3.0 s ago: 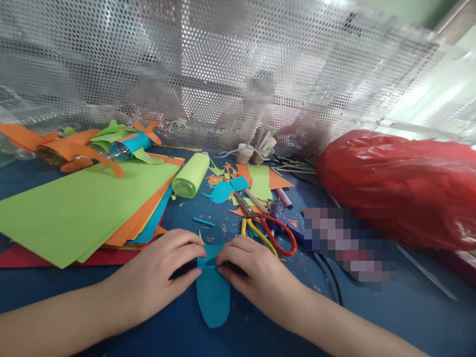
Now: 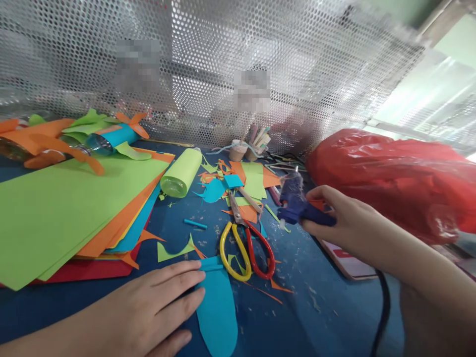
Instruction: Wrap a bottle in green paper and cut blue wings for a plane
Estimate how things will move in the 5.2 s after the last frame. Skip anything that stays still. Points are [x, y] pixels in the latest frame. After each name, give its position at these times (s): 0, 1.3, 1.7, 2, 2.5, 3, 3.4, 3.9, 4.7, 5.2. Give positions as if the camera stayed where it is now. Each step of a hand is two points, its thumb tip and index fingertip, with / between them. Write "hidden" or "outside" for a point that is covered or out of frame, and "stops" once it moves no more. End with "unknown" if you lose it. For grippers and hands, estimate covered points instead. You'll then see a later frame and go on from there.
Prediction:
blue paper wing: [218, 305] [211, 307] [211, 314] stops
dark blue hot glue gun: hidden [262, 244] [252, 254] [254, 251] [247, 258] [250, 260] [240, 259] [241, 259] [257, 260] [269, 260]
left hand: [185, 326]/[209, 296] [188, 332]/[205, 317] [187, 329]/[206, 322] outside/[209, 325] [184, 331]/[204, 328] [183, 332]/[204, 327] [187, 332]/[203, 327] [185, 331]/[205, 328] [187, 331]/[205, 326] [184, 335]/[203, 327]

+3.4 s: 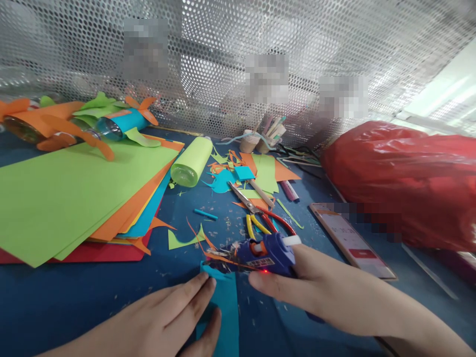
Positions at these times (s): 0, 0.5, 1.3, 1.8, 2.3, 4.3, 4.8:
blue paper wing: [226, 308] [226, 308] [226, 306] [226, 306] [226, 307] [225, 317] [224, 318]
dark blue hot glue gun: [266, 256] [266, 255] [280, 256] [293, 258] [315, 229] [236, 232] [236, 232]
left hand: [200, 321]/[216, 317] [199, 321]/[218, 319] [201, 321]/[218, 316] [198, 325]/[216, 317] [200, 322]/[217, 310] [203, 335]/[217, 323] [199, 329]/[215, 306]
right hand: [248, 283]/[223, 247] [250, 284]/[224, 249] [267, 271]/[259, 277] [279, 275]/[263, 269] [281, 239]/[274, 229] [223, 277]/[223, 283] [232, 267]/[225, 275]

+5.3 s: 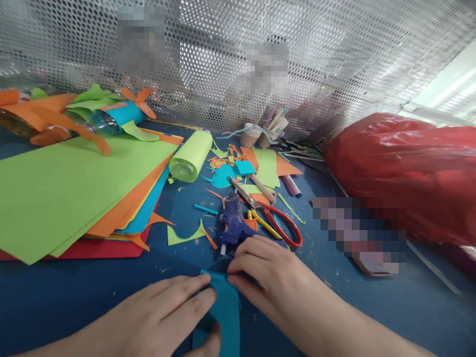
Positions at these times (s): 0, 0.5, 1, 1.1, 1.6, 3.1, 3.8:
blue paper wing: [225, 313] [226, 316] [217, 320] [216, 322] [217, 323] [218, 323] [203, 321]
left hand: [202, 324]/[219, 308] [207, 344]/[221, 319] [204, 269]/[214, 266] [203, 268]/[214, 269] [205, 269]/[212, 284] [209, 291]/[216, 295] [196, 279]/[205, 281]
right hand: [231, 271]/[226, 279] [233, 272]/[230, 279] [235, 275]/[230, 283] [235, 280]/[229, 286] [231, 277]/[226, 291] unknown

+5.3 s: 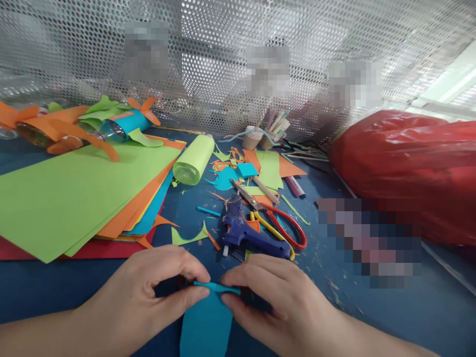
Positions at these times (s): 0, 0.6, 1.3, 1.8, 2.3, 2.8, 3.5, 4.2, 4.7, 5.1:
blue paper wing: [207, 322] [210, 332] [210, 323] [209, 324] [206, 328] [209, 326] [211, 318] [210, 312] stops
left hand: [203, 283]/[205, 290] [205, 301]/[213, 303] [195, 287]/[205, 286] [201, 289]/[208, 283] [200, 292]/[213, 287] [202, 282]/[215, 284] [200, 275]/[214, 277] [199, 269]/[208, 273] [201, 272]/[208, 271] [200, 272]/[207, 276]
right hand: [228, 294]/[222, 293] [229, 307]/[221, 307] [232, 297]/[222, 290] [230, 298]/[220, 293] [228, 301]/[218, 297] [229, 291]/[222, 291] [231, 283]/[220, 280] [234, 279]/[225, 280] stops

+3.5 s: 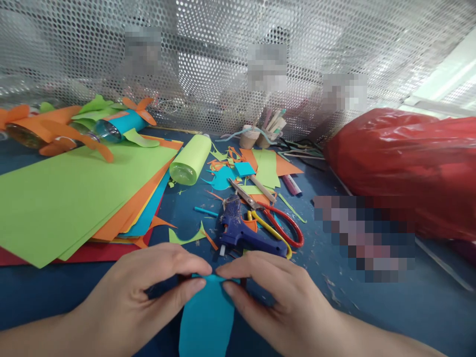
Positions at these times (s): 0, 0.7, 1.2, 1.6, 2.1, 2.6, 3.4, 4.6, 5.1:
blue paper wing: [207, 318] [207, 312] [209, 312] [208, 313] [207, 314] [209, 310] [210, 303] [208, 309] [208, 312]
left hand: [197, 276]/[211, 277] [196, 270]/[205, 273] [198, 273]/[205, 271] [197, 273]/[204, 276] [195, 273]/[202, 281] [195, 270]/[203, 269] [202, 264]/[205, 254] [201, 273]/[203, 272] [199, 277]/[205, 279]
right hand: [228, 283]/[216, 281] [231, 279]/[222, 280] [228, 279]/[224, 281] [229, 279]/[225, 281] [226, 280]/[224, 285] [231, 274]/[224, 287] [233, 255]/[217, 256] [227, 274]/[218, 273] [226, 280]/[219, 284]

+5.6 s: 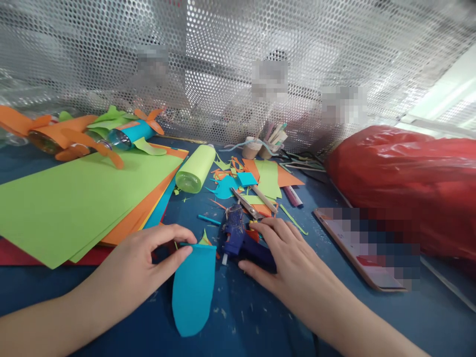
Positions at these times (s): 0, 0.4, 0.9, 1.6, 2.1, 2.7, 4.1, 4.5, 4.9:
blue paper wing: [193, 288] [194, 287] [201, 281] [218, 291] [219, 293] [217, 291] [218, 294] stops
dark blue hot glue gun: [242, 242] [250, 236] [266, 248] [256, 258] [251, 266] [255, 266] [251, 272] [256, 271] [250, 276]
left hand: [193, 245]/[194, 246] [189, 246]/[190, 246] [185, 241]/[189, 244] [184, 264]/[195, 262] [180, 261]/[192, 261] [180, 261]/[192, 265] [180, 261]/[190, 267] [181, 259]/[192, 265] [184, 258]/[189, 266]
right hand: [244, 259]/[249, 232] [260, 247]/[253, 232] [256, 262]/[266, 284] [243, 276]/[264, 301] [238, 281]/[249, 297] [244, 279]/[247, 286] [239, 291]/[237, 295] [252, 306]/[245, 295] [237, 295]/[236, 300]

